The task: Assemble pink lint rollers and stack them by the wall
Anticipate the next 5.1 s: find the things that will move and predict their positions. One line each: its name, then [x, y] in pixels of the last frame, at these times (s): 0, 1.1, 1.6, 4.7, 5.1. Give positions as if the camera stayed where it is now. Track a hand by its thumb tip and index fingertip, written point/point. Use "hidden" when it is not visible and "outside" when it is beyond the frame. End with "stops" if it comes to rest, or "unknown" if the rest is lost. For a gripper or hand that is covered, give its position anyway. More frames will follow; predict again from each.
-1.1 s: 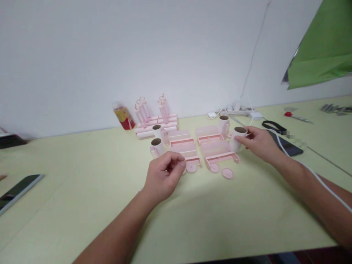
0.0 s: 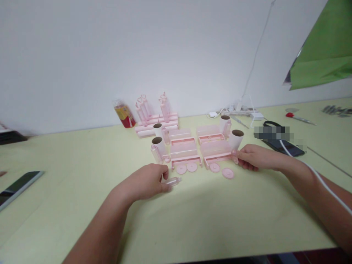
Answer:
clear pink roller handle: [167, 184] [196, 172] hidden [199, 185] [217, 180]
pink hanging loop cap: hidden [217, 182] hidden [244, 156] [244, 156]
white cable: [313, 174] [313, 174] [313, 174] [271, 194] [296, 211]
left hand: [170, 186]/[164, 183] [199, 180]/[195, 175] [214, 194]/[212, 184] [211, 191]/[207, 184] [205, 197]/[203, 183]
right hand: [231, 156]/[241, 166] [220, 194]/[219, 193] [214, 191]/[228, 199] [271, 122]/[271, 121] [246, 157]/[233, 156]

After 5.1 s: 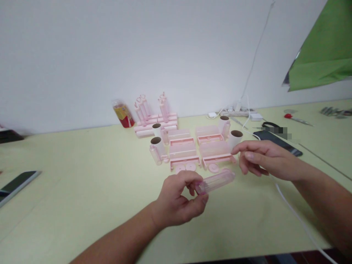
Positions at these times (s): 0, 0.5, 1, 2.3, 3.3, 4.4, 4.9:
white lint roll: [235, 139] [235, 139] [235, 139] [234, 141] hidden [202, 182] [206, 185]
clear pink roller handle: [216, 181] [241, 162] [242, 151] hidden [242, 149] stops
pink round end cap: [225, 172] [225, 172] [225, 172] [225, 172] [225, 172] [226, 176] [229, 180]
left hand: [204, 198]/[202, 184] [214, 194]/[210, 181] [209, 195]/[210, 195] [209, 199]/[210, 199] [207, 193]/[209, 184] [212, 199]/[199, 159] [215, 206]/[205, 164]
right hand: [245, 157]/[232, 157] [248, 162]/[240, 155] [239, 146]/[248, 150] [230, 153]/[230, 144] unknown

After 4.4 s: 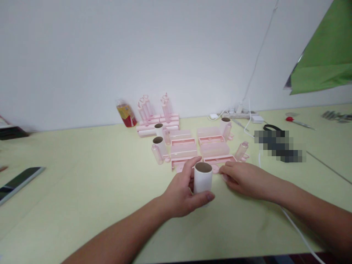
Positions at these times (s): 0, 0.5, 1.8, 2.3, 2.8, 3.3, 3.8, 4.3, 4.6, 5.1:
white lint roll: [203, 180] [207, 183] [210, 188] [207, 183] [202, 181] [210, 186] [198, 170] [197, 167] [200, 165] [204, 167]
pink round end cap: [226, 177] [229, 180] [217, 178] [214, 171] [206, 164] hidden hidden hidden hidden hidden
pink round end cap: [215, 169] [215, 169] [215, 169] [215, 169] [215, 169] [220, 173] [223, 179] [224, 166] stops
left hand: [212, 198]/[200, 159] [215, 205]/[206, 164] [216, 210]/[215, 174] [214, 201]/[209, 168] [210, 190]/[201, 162] [201, 175]/[185, 177] [187, 159]/[179, 168] [187, 157]/[180, 167] [188, 157]/[183, 166] [191, 159]/[185, 168]
right hand: [228, 179]/[223, 179] [231, 183]/[225, 182] [222, 189]/[227, 187] [228, 183]/[223, 166] [222, 180]/[215, 173] [226, 187]/[222, 184] [229, 185]/[230, 185] [226, 175]/[235, 176] [225, 176]/[232, 177] [225, 175]/[228, 174]

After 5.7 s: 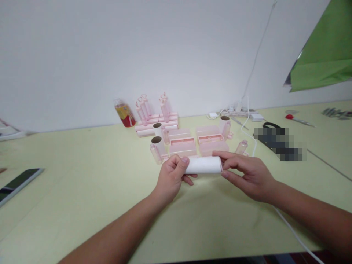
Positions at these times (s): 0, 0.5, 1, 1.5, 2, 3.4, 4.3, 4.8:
white lint roll: [202, 165] [211, 182] [208, 179] [206, 178] [205, 187] [207, 185] [203, 173] [202, 170]
pink roller frame: [217, 160] [217, 160] [217, 160] [217, 159] [218, 158] [229, 176] [217, 170] [214, 163]
pink round end cap: [221, 165] [219, 166] [216, 162] [214, 160] [208, 163] [210, 166] hidden hidden
left hand: [189, 158]/[183, 168] [216, 205]/[206, 176] [211, 192]/[208, 175] [206, 186]/[208, 168] [209, 202]/[200, 156] [212, 204]/[207, 160] [210, 194]/[194, 152] [208, 185]/[188, 146]
right hand: [225, 173]/[225, 173] [227, 173]/[226, 171] [233, 168]/[229, 152] [232, 188]/[216, 155] [229, 161]/[220, 148] [220, 163]/[216, 160] [213, 189]/[210, 152] [213, 186]/[209, 153]

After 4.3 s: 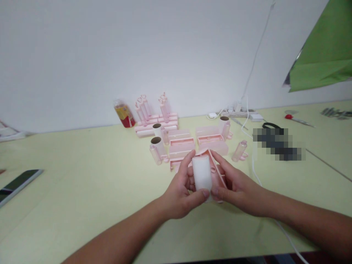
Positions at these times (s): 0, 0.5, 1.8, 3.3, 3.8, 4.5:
white lint roll: [202, 174] [201, 171] [196, 179] [188, 173] [197, 173] [196, 176]
pink roller frame: [216, 171] [214, 164] [206, 169] [196, 165] [206, 168] [206, 169]
left hand: [209, 194]/[194, 152] [208, 186]/[187, 147] [211, 187]/[214, 185] [201, 177]/[205, 179] [204, 168]/[208, 184] [208, 176]/[208, 184]
right hand: [212, 190]/[209, 153] [212, 187]/[208, 153] [214, 194]/[203, 162] [214, 192]/[206, 162] [210, 177]/[198, 175] [210, 184]/[198, 171]

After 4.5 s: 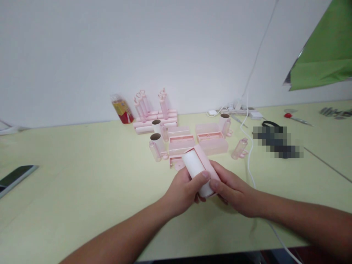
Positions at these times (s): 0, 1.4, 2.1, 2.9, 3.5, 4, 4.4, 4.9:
white lint roll: [197, 173] [192, 173] [198, 172] [197, 174] [199, 155] [204, 169] [215, 182] [222, 185]
clear pink roller handle: [240, 148] [218, 180] [217, 184] [215, 181] [202, 193] [187, 199] [183, 210] [190, 207]
pink roller frame: [207, 166] [204, 176] [209, 177] [208, 178] [200, 167] [201, 183] [210, 193] [216, 193]
pink hanging loop cap: [243, 154] [243, 154] [243, 154] [243, 154] [243, 154] [243, 154] [242, 153] [230, 167]
left hand: [209, 172]/[208, 180] [203, 178]/[199, 162] [209, 185]/[205, 165] [204, 179]/[200, 164] [190, 161]/[190, 160] [191, 162]/[194, 166] [206, 182]/[203, 167] [211, 185]/[205, 163]
right hand: [211, 181]/[199, 168] [221, 187]/[223, 189] [216, 185]/[216, 195] [215, 182]/[215, 190] [216, 181]/[213, 184] [241, 141]/[239, 138] [241, 154]/[242, 156] [227, 160]/[227, 169]

